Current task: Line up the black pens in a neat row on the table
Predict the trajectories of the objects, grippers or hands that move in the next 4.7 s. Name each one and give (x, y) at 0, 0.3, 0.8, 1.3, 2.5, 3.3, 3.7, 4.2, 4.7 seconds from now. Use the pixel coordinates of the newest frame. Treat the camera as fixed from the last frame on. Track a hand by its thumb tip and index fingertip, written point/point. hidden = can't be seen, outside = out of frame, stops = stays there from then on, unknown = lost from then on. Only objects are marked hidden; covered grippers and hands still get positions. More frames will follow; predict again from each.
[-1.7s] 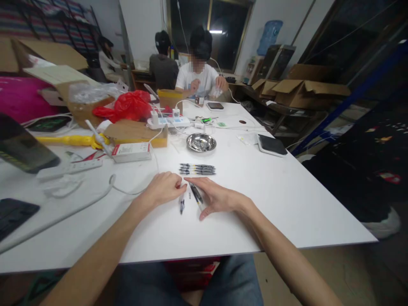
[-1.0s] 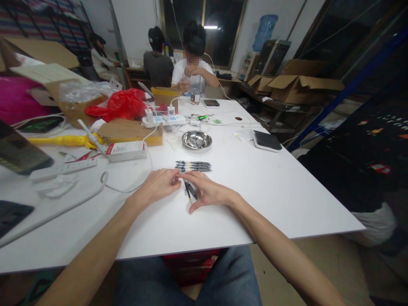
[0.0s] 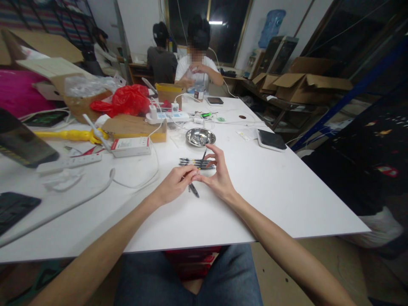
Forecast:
thin black pen refill: (203, 158) (204, 159) (201, 166) (202, 162) hidden (190, 168) stops
small pen spring: (189, 190) (189, 190) (189, 190) (189, 190) hidden hidden hidden (195, 175) (201, 168)
left hand: (197, 173)/(196, 181) (199, 173)/(194, 181) (198, 174)/(194, 181) (194, 171)/(192, 178) (185, 167)/(183, 174) (187, 170)/(185, 178) stops
right hand: (191, 176)/(207, 143) (192, 175)/(205, 147) (209, 156)/(207, 162) (214, 154)/(212, 158) (187, 193)/(184, 185) (189, 191)/(188, 188) (189, 191)/(187, 188) (195, 174)/(200, 174) (201, 166)/(205, 165)

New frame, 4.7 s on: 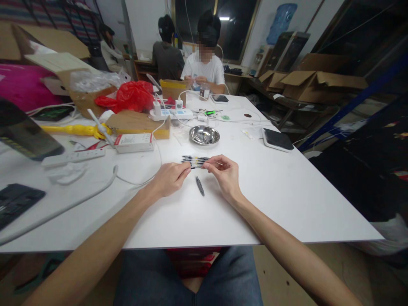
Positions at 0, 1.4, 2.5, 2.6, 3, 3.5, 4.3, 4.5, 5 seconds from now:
black pen front barrel with grip: (200, 186) (200, 186) (201, 186) (200, 182) (208, 171) (204, 172) (203, 173) stops
left hand: (189, 170)/(188, 175) (190, 170)/(189, 176) (191, 170)/(192, 174) (190, 170)/(190, 174) (192, 175)/(189, 181) (193, 175)/(191, 181) (193, 178)/(196, 174) (195, 181)/(202, 168) (196, 183)/(209, 157)
right hand: (203, 164)/(207, 163) (200, 167)/(203, 165) (194, 183)/(196, 175) (197, 186)/(194, 175) (204, 173)/(202, 170) (203, 173)/(199, 173) (198, 174)/(195, 174) (193, 177)/(191, 178) (194, 176)/(194, 174)

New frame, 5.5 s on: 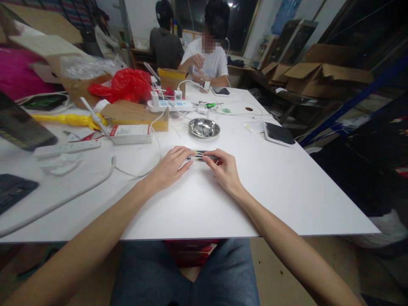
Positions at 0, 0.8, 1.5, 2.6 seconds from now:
left hand: (192, 163)/(198, 155) (193, 162)/(192, 163) (192, 161)/(192, 163) (189, 159)/(186, 159)
right hand: (202, 158)/(201, 157) (205, 155)/(205, 166) stops

